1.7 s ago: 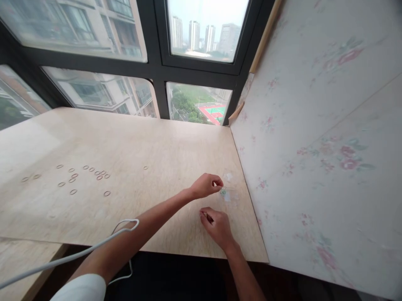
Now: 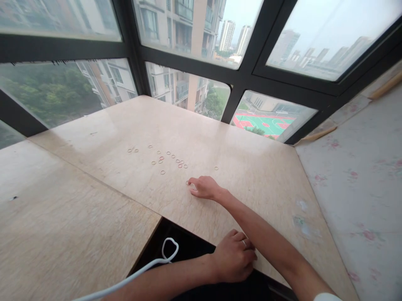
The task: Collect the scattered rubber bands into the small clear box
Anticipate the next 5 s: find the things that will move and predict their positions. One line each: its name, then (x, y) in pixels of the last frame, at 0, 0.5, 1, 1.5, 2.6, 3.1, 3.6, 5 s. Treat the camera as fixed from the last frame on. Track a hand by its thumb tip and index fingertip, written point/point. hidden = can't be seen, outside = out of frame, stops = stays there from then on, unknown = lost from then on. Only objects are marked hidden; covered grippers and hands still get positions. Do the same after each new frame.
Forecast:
brown rubber band: (188, 183) (207, 193) (237, 198) (294, 213) hidden hidden hidden hidden
left hand: (252, 265)/(252, 260) (248, 270)/(248, 265) (248, 269)/(253, 265) (245, 264)/(257, 264) (241, 249)/(251, 250) (179, 166)/(182, 163) unknown
right hand: (192, 188)/(189, 183) (209, 196)/(209, 195) (239, 202)/(239, 201) (300, 216)/(296, 217) (306, 249)/(299, 244) (307, 251)/(298, 244) (306, 252)/(299, 245) (321, 245)/(309, 241)

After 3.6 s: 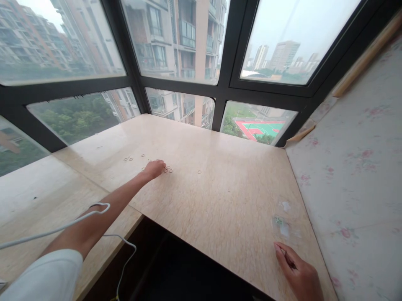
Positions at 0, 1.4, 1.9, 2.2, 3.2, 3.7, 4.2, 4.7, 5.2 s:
brown rubber band: (159, 160) (159, 160) (159, 160) (159, 160) (159, 160) (159, 161) (169, 165) (211, 170) (259, 196)
right hand: (277, 252)/(275, 247) (291, 244)/(282, 241) (292, 245)/(284, 243) (280, 241)/(275, 240) (159, 158)/(159, 157) (159, 160)/(160, 160) (169, 162)/(171, 161) (211, 167)/(213, 168) (259, 191)/(263, 194)

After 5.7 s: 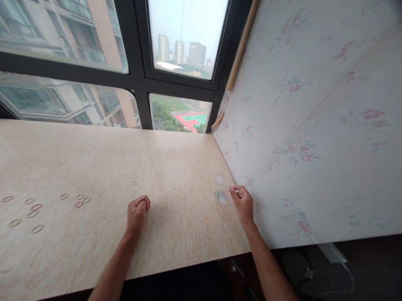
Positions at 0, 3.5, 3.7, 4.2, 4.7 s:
tan rubber band: (8, 199) (6, 223) (43, 214) (167, 192) (226, 197)
left hand: (147, 205)/(146, 210) (16, 222)/(20, 216) (50, 210)/(55, 203) (163, 194)/(161, 190) (219, 200)/(220, 198)
right hand: (231, 188)/(231, 192) (219, 222)/(218, 216) (218, 221)/(217, 217) (219, 217)/(216, 217) (221, 216)/(217, 216)

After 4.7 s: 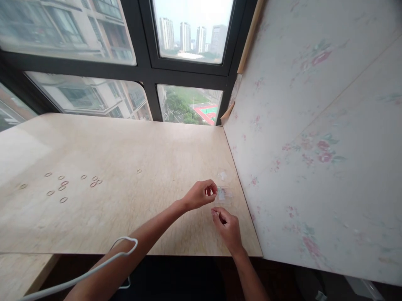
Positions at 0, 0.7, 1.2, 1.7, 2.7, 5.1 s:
red rubber band: (93, 184) (93, 184) (93, 184) (93, 188) (181, 182) hidden
left hand: (214, 196)/(216, 194) (181, 202)/(184, 201) (158, 208)/(160, 210) (155, 205)/(158, 200) (156, 204)/(160, 202) (64, 187)/(70, 181)
right hand: (214, 213)/(211, 212) (211, 214)/(210, 214) (130, 193)/(132, 192) (92, 191)/(92, 189) (179, 183)/(185, 185) unknown

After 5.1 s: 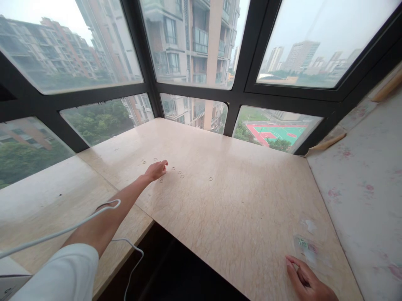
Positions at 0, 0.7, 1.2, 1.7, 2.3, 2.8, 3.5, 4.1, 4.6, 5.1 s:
red rubber band: (166, 166) (229, 185) (329, 248) hidden hidden hidden hidden hidden hidden hidden
brown rubber band: (182, 176) (182, 176) (182, 176) (182, 176) (182, 176) (182, 176) (190, 192) (272, 237) (312, 247) hidden
left hand: (165, 170)/(168, 167) (225, 187)/(229, 182) (326, 249)/(323, 242) (287, 218)/(285, 216) (216, 232)/(220, 236) (215, 240)/(219, 238) (213, 234)/(216, 232) stops

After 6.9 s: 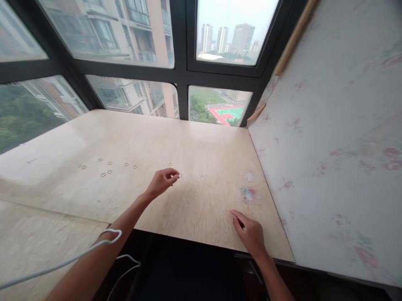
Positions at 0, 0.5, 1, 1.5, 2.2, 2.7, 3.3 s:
dark rubber band: (180, 176) (248, 188) hidden hidden hidden hidden hidden
brown rubber band: (135, 166) (135, 166) (135, 166) (135, 166) (136, 169) (148, 174) (221, 184)
left hand: (180, 176)/(179, 177) (245, 188)/(247, 189) (216, 185)/(214, 185) (179, 190)/(170, 196) (165, 196)/(158, 209) (167, 199)/(160, 210) (169, 201)/(159, 210)
right hand: (235, 216)/(230, 211) (237, 215)/(231, 210) (237, 215)/(231, 211) (206, 197)/(203, 194) (138, 171)/(136, 167) (148, 176)/(149, 174) (221, 183)/(226, 190)

